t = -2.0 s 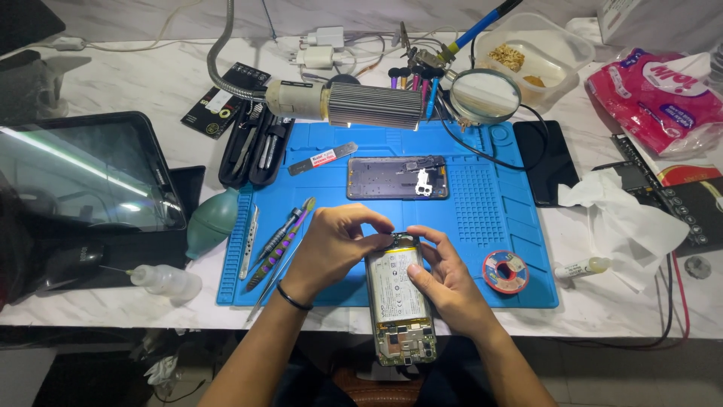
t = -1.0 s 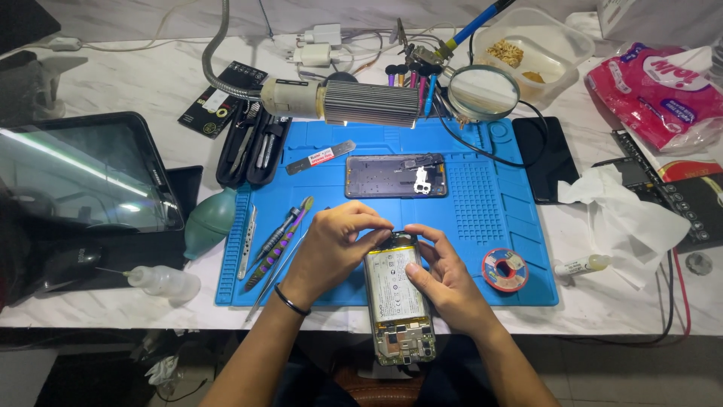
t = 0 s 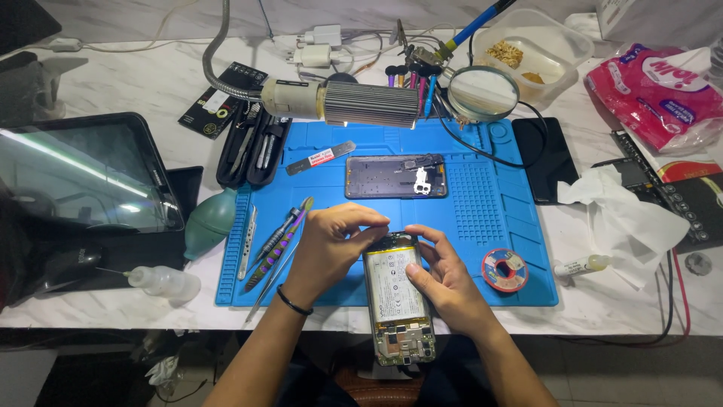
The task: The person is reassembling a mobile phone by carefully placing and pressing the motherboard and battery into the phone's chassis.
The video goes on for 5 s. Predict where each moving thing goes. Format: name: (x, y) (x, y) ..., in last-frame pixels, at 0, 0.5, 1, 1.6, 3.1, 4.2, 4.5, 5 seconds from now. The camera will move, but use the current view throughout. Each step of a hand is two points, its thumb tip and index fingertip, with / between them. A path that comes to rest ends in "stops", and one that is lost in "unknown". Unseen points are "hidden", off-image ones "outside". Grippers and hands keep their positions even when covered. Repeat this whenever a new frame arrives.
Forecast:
tiny dark phone part: hidden hidden hidden hidden hidden (368, 214) (370, 219) (381, 225)
left hand: (386, 230)/(389, 225) (388, 238)/(391, 232) (390, 241)/(392, 233) (393, 246)/(394, 237) (393, 244)/(393, 235) (368, 219)/(369, 218) (371, 226)/(370, 223) (380, 229)/(381, 224)

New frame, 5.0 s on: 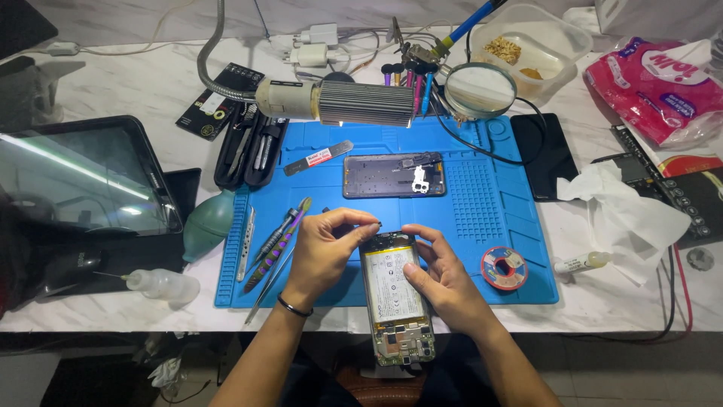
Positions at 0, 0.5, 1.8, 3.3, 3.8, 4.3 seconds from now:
small black phone component: (325, 209) (325, 209) (325, 209) (325, 209) (338, 216) (353, 223)
left hand: (377, 228)/(378, 223) (385, 235)/(388, 232) (390, 239)/(385, 240) (321, 218)/(326, 201) (329, 213)/(326, 212) (351, 226)/(352, 217)

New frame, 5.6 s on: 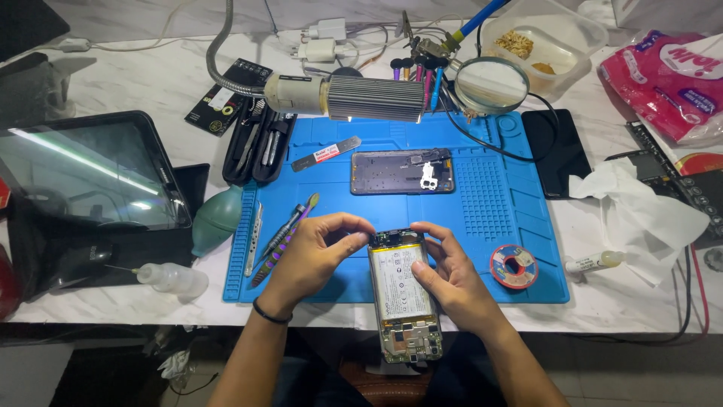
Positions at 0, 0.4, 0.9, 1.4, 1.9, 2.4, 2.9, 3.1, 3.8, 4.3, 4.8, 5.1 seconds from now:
small black phone component: (372, 235) (371, 230) (367, 228) (365, 228) (359, 225) (369, 227) (374, 231) stops
left hand: (367, 236)/(376, 233) (363, 227)/(373, 228) (364, 232)/(377, 215) (361, 233)/(367, 214) (361, 230)/(366, 221) (365, 231)/(369, 217) (367, 233)/(370, 227) (366, 232)/(371, 227) (367, 233)/(371, 229) (371, 233)/(378, 227) (372, 235)/(378, 222) (375, 235)/(380, 219)

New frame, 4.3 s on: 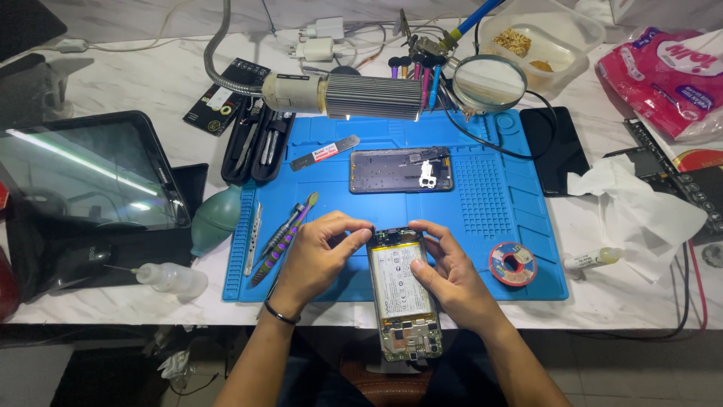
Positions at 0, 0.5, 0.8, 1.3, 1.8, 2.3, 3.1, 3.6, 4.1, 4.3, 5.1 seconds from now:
left hand: (370, 232)/(376, 226) (370, 234)/(376, 221) (373, 234)/(378, 217) (373, 239)/(382, 232) (376, 243)/(376, 234) (378, 247)/(381, 232) (372, 236)/(377, 226) (378, 236)/(381, 226) stops

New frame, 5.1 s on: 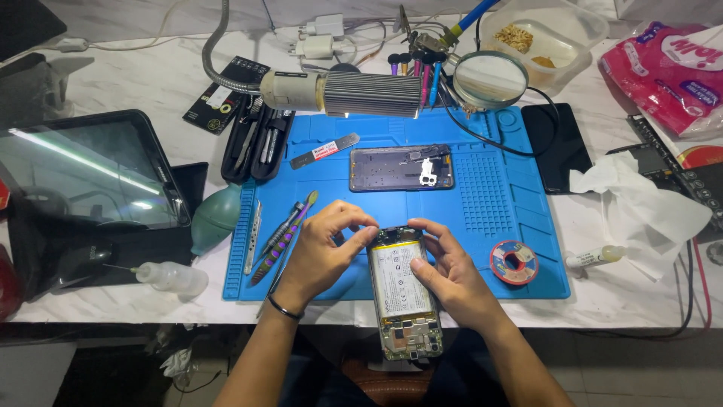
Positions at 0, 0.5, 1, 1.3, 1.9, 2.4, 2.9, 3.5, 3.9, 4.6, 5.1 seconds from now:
left hand: (376, 229)/(378, 227) (377, 238)/(379, 224) (370, 233)/(378, 227) (372, 231)/(378, 229) (374, 228)/(377, 220) (377, 232)/(377, 224) (376, 234)/(373, 221) (369, 238)/(374, 230) (372, 240)/(373, 233) (374, 251)/(379, 240) (373, 250)/(380, 241)
right hand: (412, 267)/(407, 224) (412, 268)/(408, 224) (412, 268)/(407, 224) (413, 268)/(407, 224) (413, 267)/(409, 224) (412, 267)/(409, 218) (411, 270)/(401, 229) (409, 269)/(389, 244) (410, 268)/(394, 242) (410, 271)/(390, 250) (409, 273)/(390, 251)

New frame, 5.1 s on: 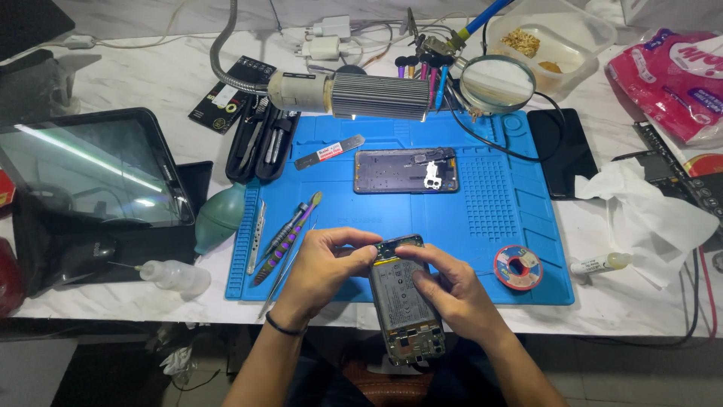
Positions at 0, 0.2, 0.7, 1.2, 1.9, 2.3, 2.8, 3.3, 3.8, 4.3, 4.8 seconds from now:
open phone chassis with battery: (406, 301) (405, 300) (406, 303) (411, 304) (414, 285) (431, 270) (430, 270) (428, 271) (434, 268) (428, 267) (446, 247)
black plastic phone bracket: (429, 157) (429, 157) (429, 157) (429, 157) (429, 157) (429, 157) (435, 153) (441, 149) (411, 146) (421, 155) (426, 158)
left hand: (378, 252)/(384, 243) (378, 253)/(384, 247) (389, 255)/(392, 248) (394, 256)/(392, 240) (402, 297)/(398, 263) (376, 240)/(385, 237) (428, 156)/(425, 145) (425, 155)/(412, 159) (396, 148)/(387, 160) (398, 161)/(400, 164) (380, 232)/(372, 204)
right hand: (414, 276)/(394, 254) (414, 277)/(395, 258) (414, 277)/(396, 257) (421, 275)/(419, 232) (424, 267)/(416, 224) (434, 247)/(420, 229) (436, 248)/(423, 227) (434, 248)/(417, 229) (441, 247)/(428, 226) (437, 255)/(427, 226) (465, 240)/(460, 208)

